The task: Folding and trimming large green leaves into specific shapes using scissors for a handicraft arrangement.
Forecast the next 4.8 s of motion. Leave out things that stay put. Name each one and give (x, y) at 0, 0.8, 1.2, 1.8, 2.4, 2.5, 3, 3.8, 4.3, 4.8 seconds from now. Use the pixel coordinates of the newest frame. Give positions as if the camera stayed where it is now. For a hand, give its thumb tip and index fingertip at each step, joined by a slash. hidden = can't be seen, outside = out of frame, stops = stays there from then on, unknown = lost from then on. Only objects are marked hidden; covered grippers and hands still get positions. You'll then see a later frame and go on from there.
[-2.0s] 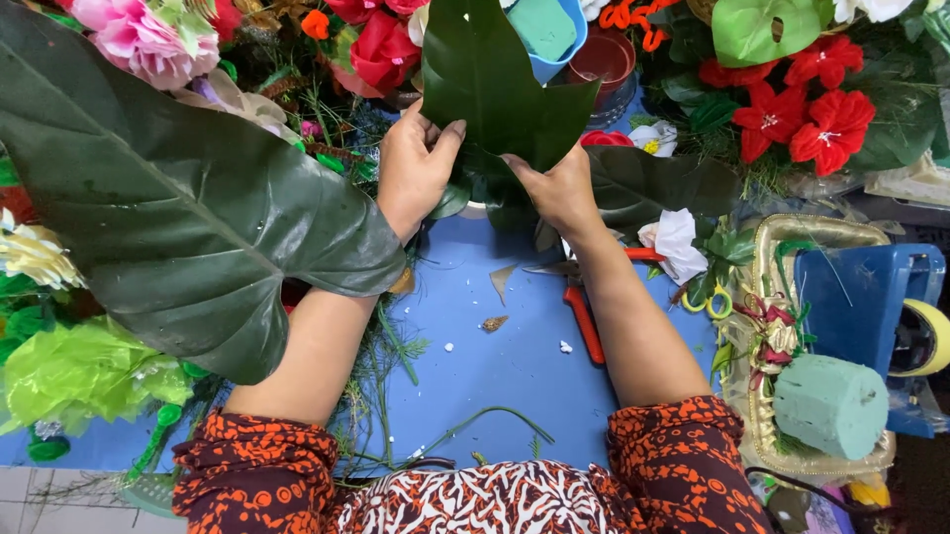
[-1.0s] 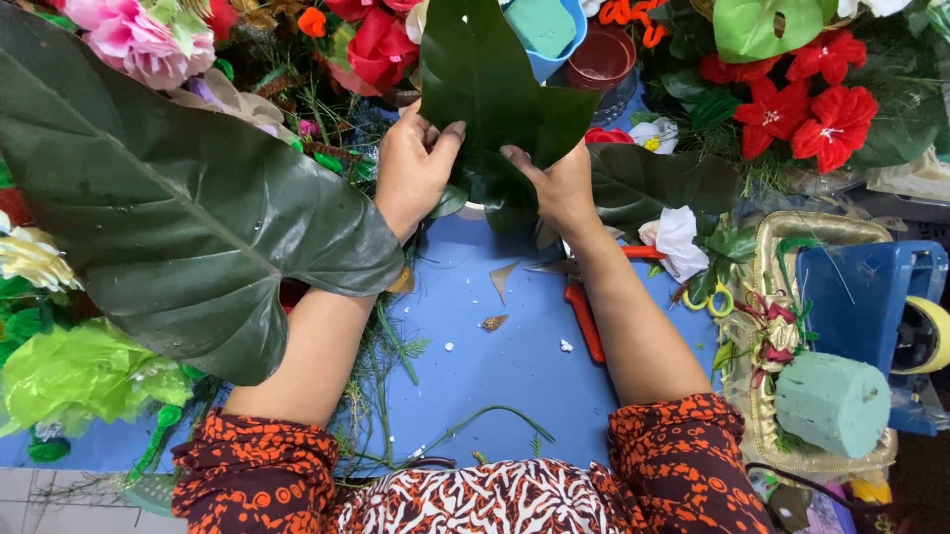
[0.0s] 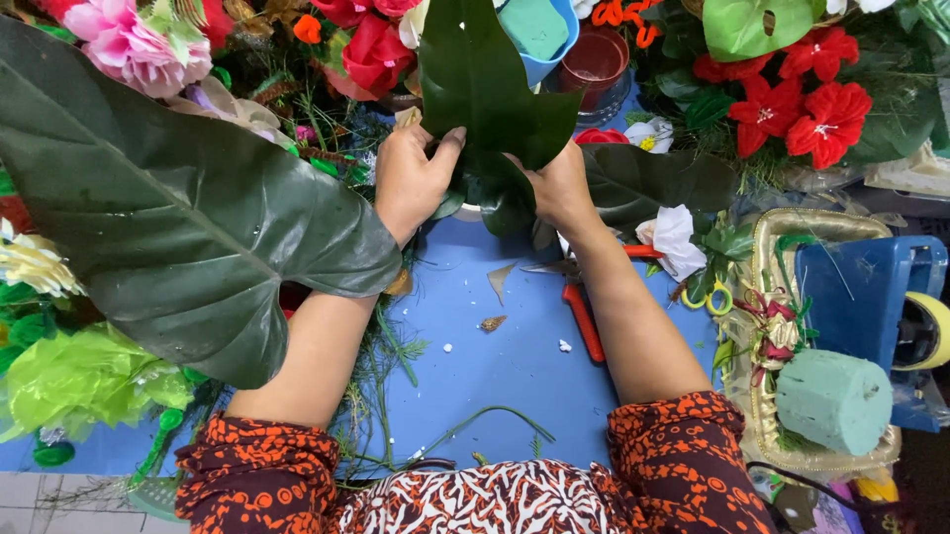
pointed dark green leaf: (484, 101) (494, 116) stops
left hand: (448, 132)/(459, 138) (481, 176)/(467, 155) (475, 177)/(465, 156) (475, 186)/(459, 161) (469, 188)/(458, 160) (469, 189)/(461, 155) (475, 187)/(467, 157) (470, 187)/(457, 165) (481, 184)/(466, 159) (477, 188)/(467, 156)
right hand: (488, 150)/(511, 116) (508, 165)/(514, 151) (510, 172)/(515, 159) (515, 171)/(521, 156) (496, 178)/(503, 163) (499, 176)/(507, 160) (493, 179)/(499, 162) (502, 176)/(516, 161) (502, 171)/(518, 142) (500, 172)/(510, 146)

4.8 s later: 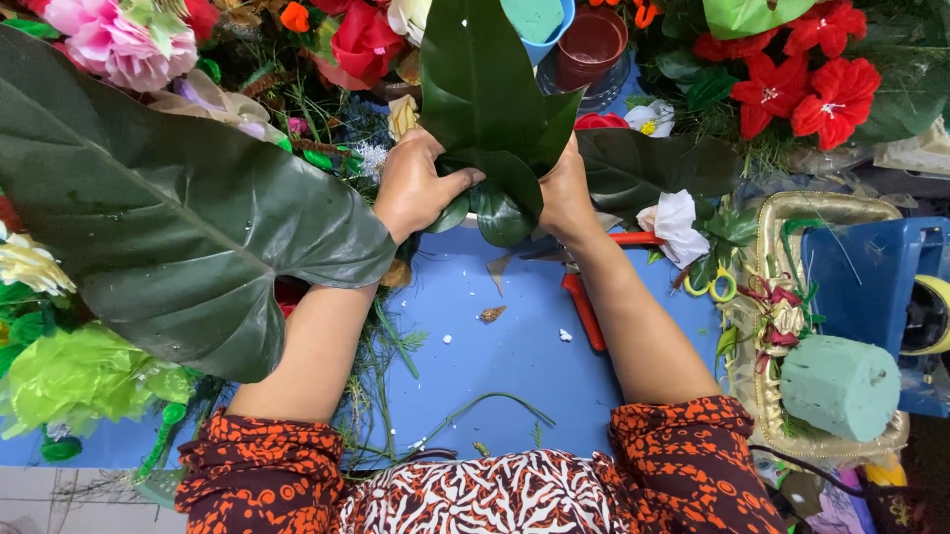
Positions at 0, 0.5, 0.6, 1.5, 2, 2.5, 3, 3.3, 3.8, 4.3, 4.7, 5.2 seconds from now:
left hand: (473, 178)/(462, 145) (479, 174)/(474, 145) (485, 173)/(477, 144) (459, 148)/(460, 159) (463, 159)/(452, 160) (474, 161)/(468, 150) (467, 160)/(462, 150) (467, 158)/(461, 144) (467, 158)/(463, 155) (460, 153)/(460, 157) stops
right hand: (495, 160)/(504, 134) (502, 161)/(510, 137) (500, 164)/(515, 131) (510, 168)/(522, 141) (501, 168)/(511, 137) (495, 162)/(515, 131) (499, 158)/(527, 127) (495, 149)/(522, 127) (507, 153)/(517, 133) (530, 166)/(531, 172) (514, 163)/(518, 164) (515, 174)/(510, 179)

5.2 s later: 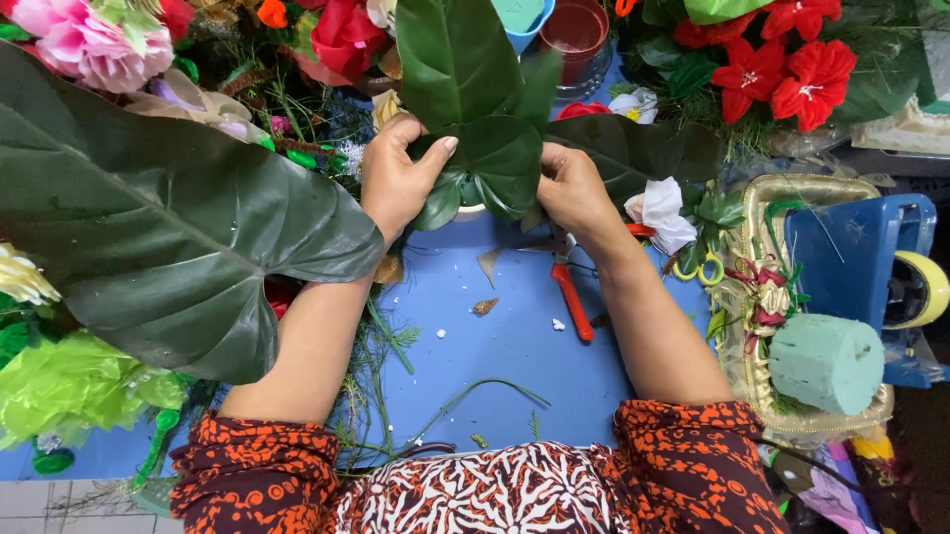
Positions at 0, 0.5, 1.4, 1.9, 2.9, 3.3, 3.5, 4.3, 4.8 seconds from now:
pointed dark green leaf: (469, 86) (470, 88) (470, 90) (467, 87) (478, 83) (476, 80) (486, 79) (490, 81) (495, 70)
left hand: (444, 140)/(440, 137) (439, 132)/(432, 115) (452, 139)/(445, 111) (455, 135)/(446, 98) (461, 146)/(458, 116) (463, 159)/(446, 149) (459, 162)/(440, 143) (451, 154)/(467, 149) (450, 156)/(465, 156)
right hand: (500, 164)/(496, 169) (537, 161)/(526, 163) (539, 158)/(541, 164) (526, 142)/(534, 144) (545, 115)/(551, 101) (499, 94)/(500, 71) (510, 99)/(512, 77) (504, 110)/(504, 88) (512, 96)/(514, 79)

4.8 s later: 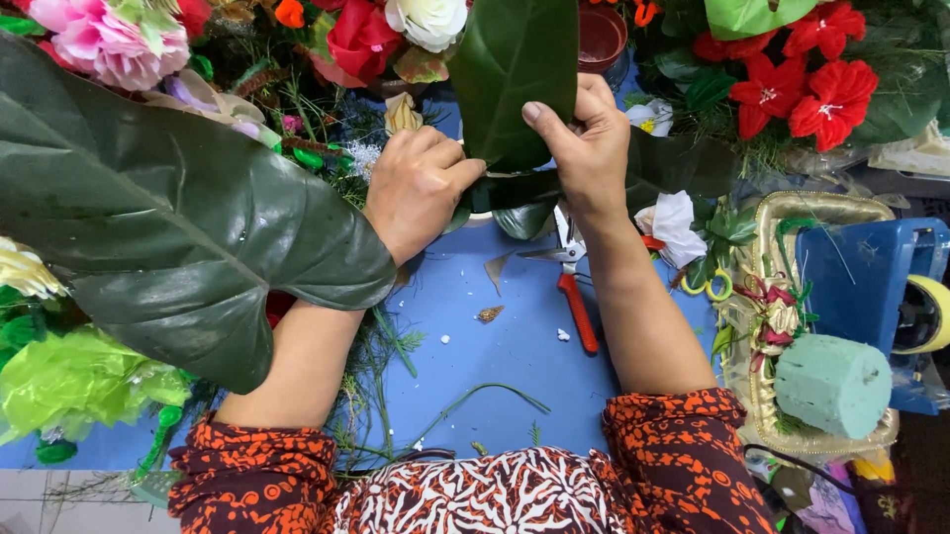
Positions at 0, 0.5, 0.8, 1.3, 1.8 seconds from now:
pointed dark green leaf: (514, 80) (535, 72) (564, 65) (565, 63) (459, 58)
left hand: (464, 164)/(479, 164) (464, 167)/(471, 169) (490, 170)/(468, 165) (504, 174)/(506, 160) (455, 130)/(407, 162)
right hand: (530, 107)/(533, 90) (549, 94)/(549, 86) (580, 81)/(591, 54) (567, 103)/(573, 79) (554, 102)/(558, 96)

